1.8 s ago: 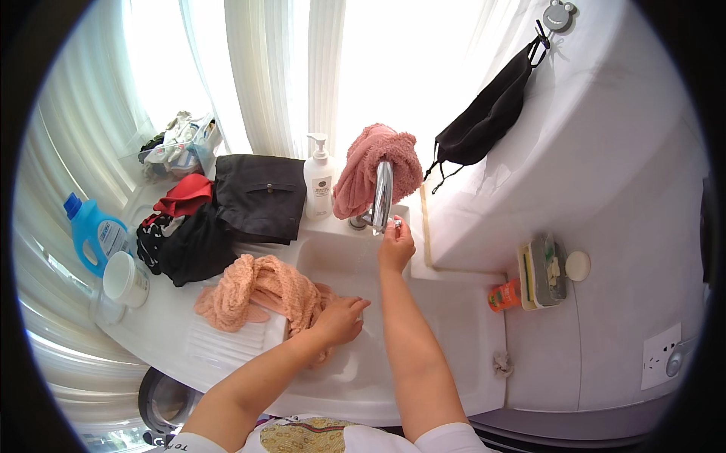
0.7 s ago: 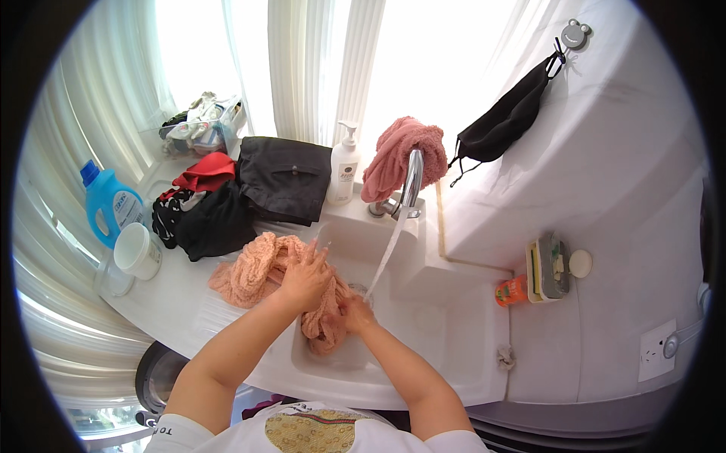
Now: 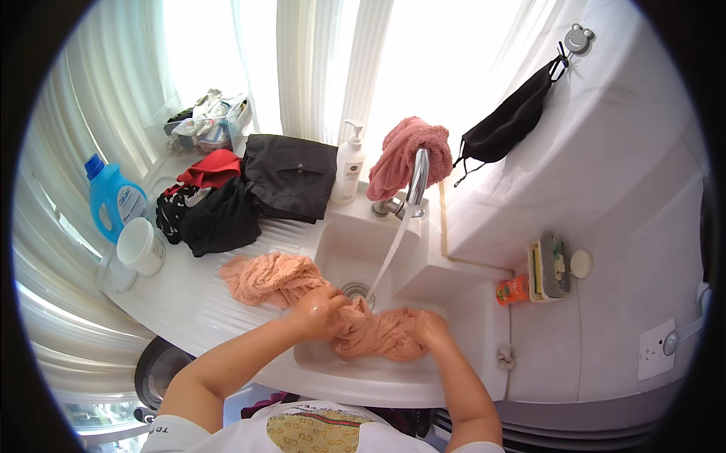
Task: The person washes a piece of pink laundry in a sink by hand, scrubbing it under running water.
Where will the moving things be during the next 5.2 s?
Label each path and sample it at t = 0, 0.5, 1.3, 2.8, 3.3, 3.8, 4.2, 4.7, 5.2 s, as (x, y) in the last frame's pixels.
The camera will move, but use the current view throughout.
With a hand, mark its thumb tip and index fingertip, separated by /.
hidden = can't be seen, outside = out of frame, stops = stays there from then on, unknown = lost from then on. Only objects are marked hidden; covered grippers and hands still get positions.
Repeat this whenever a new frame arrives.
peach-pink textured towel: (340, 314) (337, 313) (396, 328) (395, 319) (386, 322) (378, 324) (383, 312) (373, 320) (379, 314)
left hand: (338, 325)/(343, 300) (291, 292)/(298, 268) (346, 324)/(348, 315) (344, 252)/(366, 267) (366, 303)/(362, 289) (333, 272)/(338, 276) (365, 260)/(372, 264) (340, 277)/(349, 265) (338, 289)/(341, 280)
right hand: (401, 328)/(404, 314) (349, 332)/(345, 306) (352, 331)/(349, 307) (347, 283)/(358, 267) (398, 290)/(387, 286) (364, 299)/(360, 293) (383, 274)/(380, 263) (373, 300)/(378, 282) (383, 285)/(389, 272)

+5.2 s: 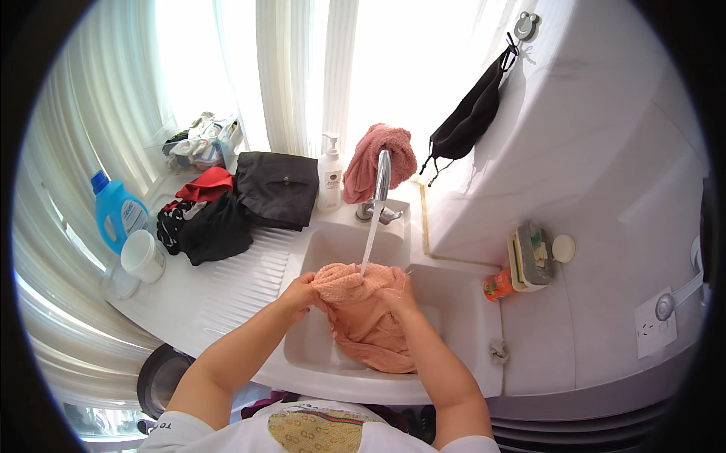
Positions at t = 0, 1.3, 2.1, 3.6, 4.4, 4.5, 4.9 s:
peach-pink textured towel: (365, 315) (384, 326) (356, 316) (359, 315) (356, 316) (368, 321) (379, 329)
left hand: (324, 292)/(328, 284) (331, 271)/(347, 282) (316, 284)/(331, 268) (349, 322)/(340, 288) (329, 279)/(340, 284) (324, 279)/(329, 293) (337, 296)/(347, 302)
right hand: (368, 286)/(373, 274) (339, 300)/(337, 285) (343, 321)/(348, 305) (363, 295)/(358, 279) (356, 288)/(355, 289) (345, 292)/(356, 294) (336, 303)/(344, 300)

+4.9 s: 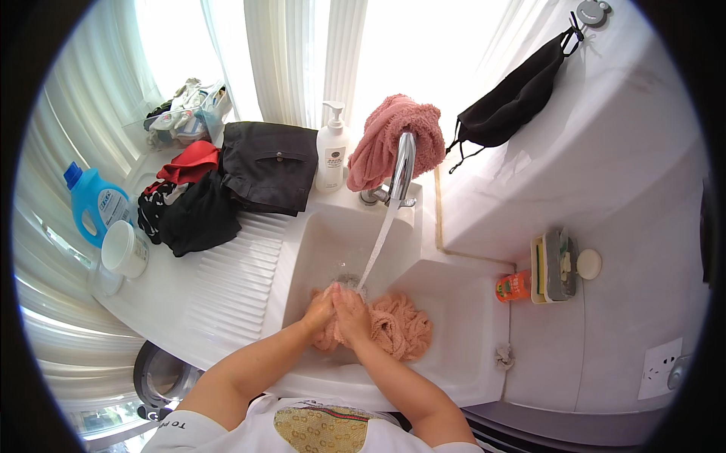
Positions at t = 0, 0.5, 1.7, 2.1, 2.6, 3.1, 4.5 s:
peach-pink textured towel: (381, 324) (363, 322) (364, 313) (372, 308) (386, 318) (378, 314) (366, 311)
left hand: (337, 285)/(347, 291) (346, 293)/(350, 287) (333, 284)/(331, 282) (342, 281)/(354, 277) (341, 276)/(347, 277) (331, 266)/(334, 265) (319, 249)/(346, 258)
right hand: (335, 296)/(344, 289) (354, 289)/(357, 288) (355, 300)/(356, 279) (388, 292)/(381, 280) (347, 289)/(358, 280) (344, 312)/(353, 301) (368, 276)/(374, 267)

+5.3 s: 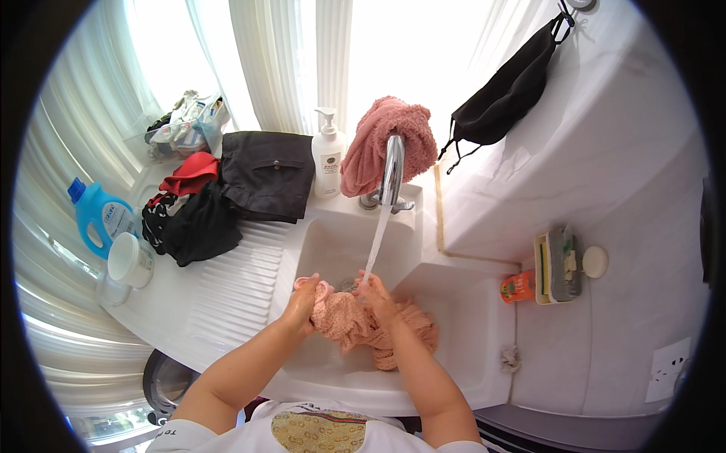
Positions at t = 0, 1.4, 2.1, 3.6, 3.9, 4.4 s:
peach-pink textured towel: (361, 324) (382, 325) (354, 317) (356, 314) (368, 309) (355, 311)
left hand: (318, 276)/(328, 285) (336, 287)/(335, 286) (322, 272)/(340, 279) (326, 287)/(332, 275) (360, 316)/(352, 267) (321, 289)/(334, 275)
right hand: (356, 292)/(357, 277) (341, 295)/(344, 288) (350, 320)/(363, 279) (365, 309)/(366, 287) (380, 294)/(374, 268) (369, 306)/(361, 279)

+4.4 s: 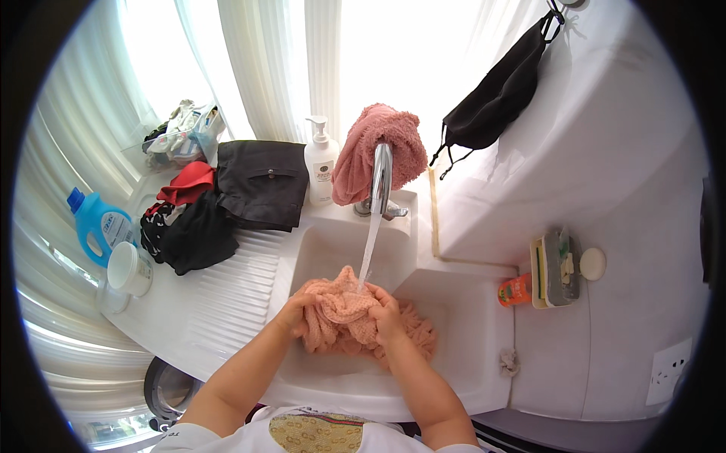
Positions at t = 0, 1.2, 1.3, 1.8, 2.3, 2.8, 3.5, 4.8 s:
left hand: (317, 295)/(331, 281) (328, 283)/(340, 285) (314, 272)/(331, 273) (336, 325)/(321, 293) (329, 289)/(347, 274) (326, 286)/(338, 274) (344, 283)/(365, 293) (346, 321)/(354, 304)
right hand: (365, 312)/(358, 285) (350, 301)/(350, 279) (348, 324)/(355, 282) (375, 298)/(376, 286) (358, 322)/(367, 274) (390, 306)/(384, 282) (346, 310)/(363, 281) (368, 324)/(370, 292)

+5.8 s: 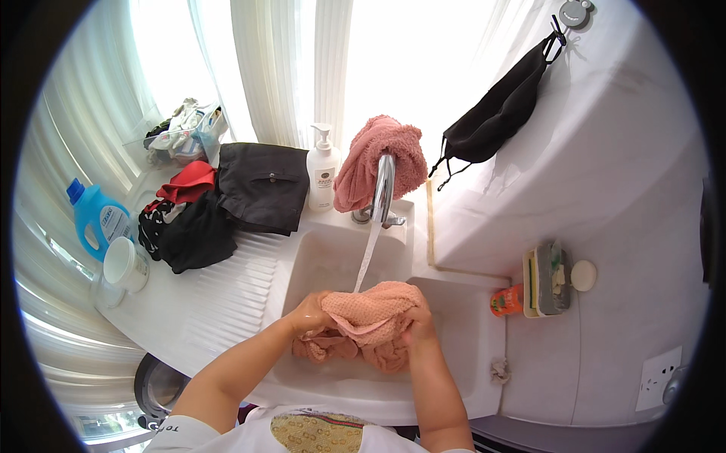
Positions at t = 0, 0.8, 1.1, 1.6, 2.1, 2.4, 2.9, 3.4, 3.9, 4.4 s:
peach-pink textured towel: (363, 323) (361, 331) (345, 324) (349, 329) (337, 328) (328, 318) (346, 322) (346, 338) (345, 338) (327, 332)
left hand: (341, 320)/(347, 300) (329, 308)/(336, 310) (318, 301)/(335, 298) (324, 344)/(320, 321) (327, 308)/(345, 289) (303, 286)/(324, 272) (323, 276)/(355, 291) (338, 294)/(352, 302) (338, 309)/(341, 309) (301, 306)/(305, 309)
right hand: (399, 311)/(394, 288) (338, 315)/(343, 310) (350, 309)/(344, 293) (375, 303)/(377, 297) (352, 335)/(350, 295) (352, 330)/(356, 302) (377, 302)/(378, 290) (336, 317)/(354, 298) (345, 314)/(348, 310) (335, 337)/(336, 314)

